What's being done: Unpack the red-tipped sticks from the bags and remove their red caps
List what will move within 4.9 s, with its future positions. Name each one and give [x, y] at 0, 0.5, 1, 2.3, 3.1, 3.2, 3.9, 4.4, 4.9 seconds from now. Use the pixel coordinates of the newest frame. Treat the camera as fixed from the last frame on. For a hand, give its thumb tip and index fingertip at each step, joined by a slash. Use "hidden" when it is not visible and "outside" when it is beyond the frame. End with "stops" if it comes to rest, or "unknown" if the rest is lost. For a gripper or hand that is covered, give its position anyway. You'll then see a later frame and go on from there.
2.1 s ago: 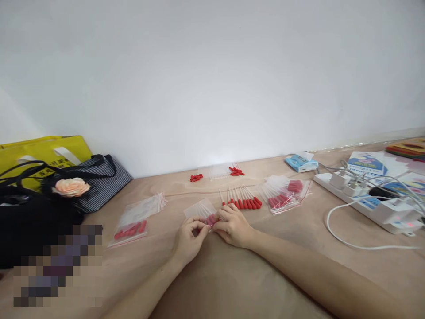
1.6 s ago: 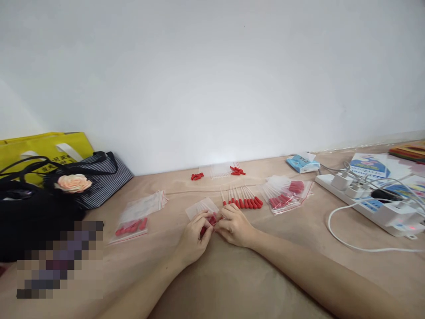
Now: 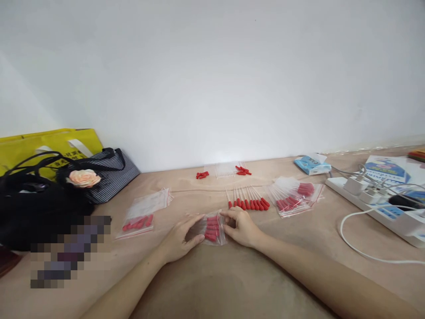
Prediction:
bunch of red-tipped sticks: hidden hidden [217, 224] [231, 202] stops
bunch of red-tipped sticks: hidden hidden hidden [208, 238] [208, 238] [208, 238] [208, 238] [221, 233] [258, 191]
left hand: [203, 236]/[207, 217] [204, 236]/[208, 219] [202, 236]/[207, 219] [221, 208]/[221, 201] [226, 211]/[225, 200] [225, 210]/[225, 199] [204, 237]/[209, 225] [204, 236]/[208, 221] [193, 238]/[201, 221]
right hand: [224, 228]/[218, 220] [220, 230]/[216, 224] [215, 233]/[218, 229] [228, 207]/[227, 202] [236, 205]/[234, 205] [236, 205]/[234, 206] [218, 243]/[218, 238] [222, 240]/[216, 234] [255, 193]/[257, 190]

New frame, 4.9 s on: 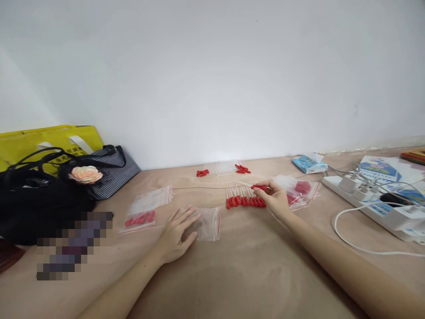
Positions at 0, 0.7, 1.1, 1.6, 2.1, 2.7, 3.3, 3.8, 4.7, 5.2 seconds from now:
clear zip bag with red seal: [203, 223] [201, 223] [199, 223] [149, 201] [153, 202] stops
clear zip bag with red seal: [140, 214] [140, 214] [140, 214] [140, 214] [142, 217] [199, 226] [204, 222] stops
bunch of red-tipped sticks: [258, 187] [252, 197] [253, 198] [251, 200] [251, 200] hidden hidden hidden hidden hidden
left hand: [195, 232]/[202, 216] [191, 222]/[189, 213] [187, 220]/[184, 215] [139, 197]/[133, 196] [131, 227]/[135, 229] [209, 228]/[209, 235] [223, 223]/[219, 233] [220, 225]/[219, 234] [224, 231]/[222, 233] [222, 224]/[221, 233]
right hand: [255, 189]/[256, 187] [246, 199]/[249, 196] [250, 196]/[249, 195] [248, 201]/[245, 199] [247, 201]/[244, 200] [236, 217]/[235, 219] [225, 218]/[230, 229] [226, 217]/[230, 228] [227, 221]/[232, 234] [226, 219]/[231, 232]

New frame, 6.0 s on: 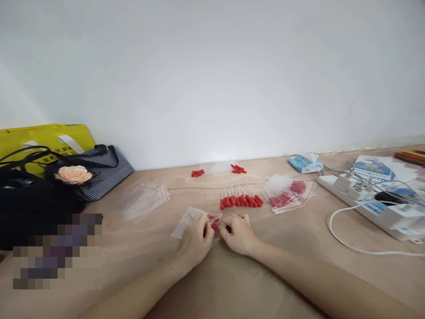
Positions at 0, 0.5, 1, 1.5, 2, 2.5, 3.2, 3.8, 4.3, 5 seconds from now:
clear zip bag with red seal: [196, 223] [205, 229] [205, 231] [208, 232] [209, 232] [210, 231] [210, 229] [209, 229] [209, 235] [207, 235]
bunch of red-tipped sticks: hidden hidden hidden hidden [223, 225] [227, 216] [240, 195] [240, 201] hidden hidden
bunch of red-tipped sticks: hidden hidden hidden hidden hidden [213, 226] [213, 226] [213, 226] [214, 230] [225, 228]
left hand: [208, 225]/[208, 232] [189, 235]/[197, 219] [196, 235]/[198, 226] stops
right hand: [223, 228]/[224, 237] [225, 228]/[222, 231] [221, 232]/[221, 223] [217, 239]/[219, 223] [222, 231]/[224, 226] [229, 222]/[229, 217] [244, 197]/[236, 195] [238, 208]/[237, 204] [224, 234]/[222, 229] [227, 239]/[225, 231]

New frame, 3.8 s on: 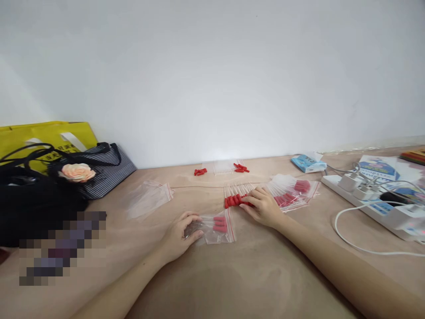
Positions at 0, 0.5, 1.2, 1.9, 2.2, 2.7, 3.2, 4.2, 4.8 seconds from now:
clear zip bag with red seal: [214, 228] [213, 234] [212, 234] [202, 233] [206, 236] [193, 246] [150, 210] [146, 213] [146, 213]
bunch of red-tipped sticks: [217, 223] [219, 228] [229, 227] [236, 218] [235, 216] [232, 193] [216, 199] [217, 197] [215, 201]
left hand: [201, 231]/[203, 223] [202, 231]/[205, 226] [200, 231]/[203, 224] [189, 229]/[193, 213] [205, 238]/[212, 219] [193, 229]/[185, 231] [142, 207]/[136, 196] [221, 202]/[214, 193] [219, 215]/[216, 196]
right hand: [242, 207]/[241, 203] [229, 232]/[227, 228] [231, 238]/[229, 229] [235, 227]/[236, 215] [236, 213]/[238, 210] [231, 195]/[228, 194] [214, 210]/[216, 207] [298, 191]/[302, 196] [297, 193]/[306, 200]

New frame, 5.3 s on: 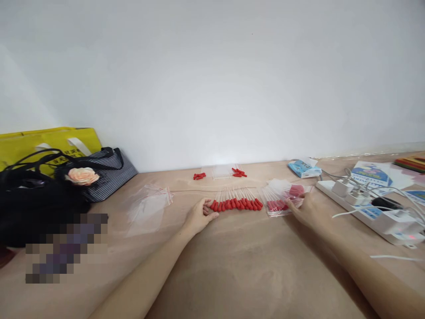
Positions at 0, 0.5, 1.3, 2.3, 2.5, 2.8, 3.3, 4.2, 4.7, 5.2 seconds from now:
clear zip bag with red seal: [277, 200] [284, 195] [206, 247] stops
left hand: [217, 214]/[212, 202] [205, 226]/[204, 214] [215, 260]/[216, 232] [219, 233]/[226, 240] [222, 233]/[224, 241] [222, 233]/[225, 240] [222, 233]/[227, 239] [224, 234]/[226, 241] [222, 232]/[223, 241] [220, 232]/[220, 240]
right hand: [288, 201]/[298, 199] [298, 188]/[304, 183] [233, 234]/[236, 238] [223, 245]/[228, 249] [224, 244]/[229, 249] [229, 242]/[228, 251] [231, 243]/[228, 250] [231, 240]/[229, 248] [233, 239]/[232, 248] [228, 238]/[224, 245]

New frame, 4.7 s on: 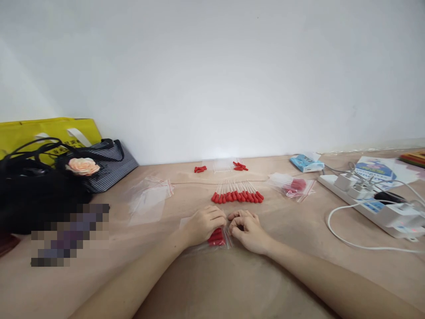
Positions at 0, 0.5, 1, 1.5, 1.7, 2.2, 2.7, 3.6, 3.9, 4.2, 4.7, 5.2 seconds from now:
bunch of red-tipped sticks: hidden hidden hidden hidden hidden hidden [220, 230] [253, 189] [218, 203] [202, 199] [208, 195] [206, 197]
left hand: [222, 222]/[223, 231] [220, 222]/[220, 230] [223, 226]/[220, 231] [210, 236]/[217, 216] [208, 245]/[219, 224] [208, 240]/[217, 219] [209, 242]/[218, 220] [207, 227]/[213, 216] [216, 199]/[221, 204] [209, 194]/[207, 197] [215, 186]/[214, 188] [211, 196]/[204, 199]
right hand: [233, 229]/[232, 238] [228, 228]/[224, 235] [227, 228]/[230, 235] [234, 230]/[230, 233] [231, 230]/[222, 229] [222, 243]/[221, 230] [225, 239]/[224, 234] [258, 194]/[261, 189] [224, 212]/[220, 213] [226, 219]/[222, 212] [241, 224]/[238, 225] [240, 226]/[238, 228]

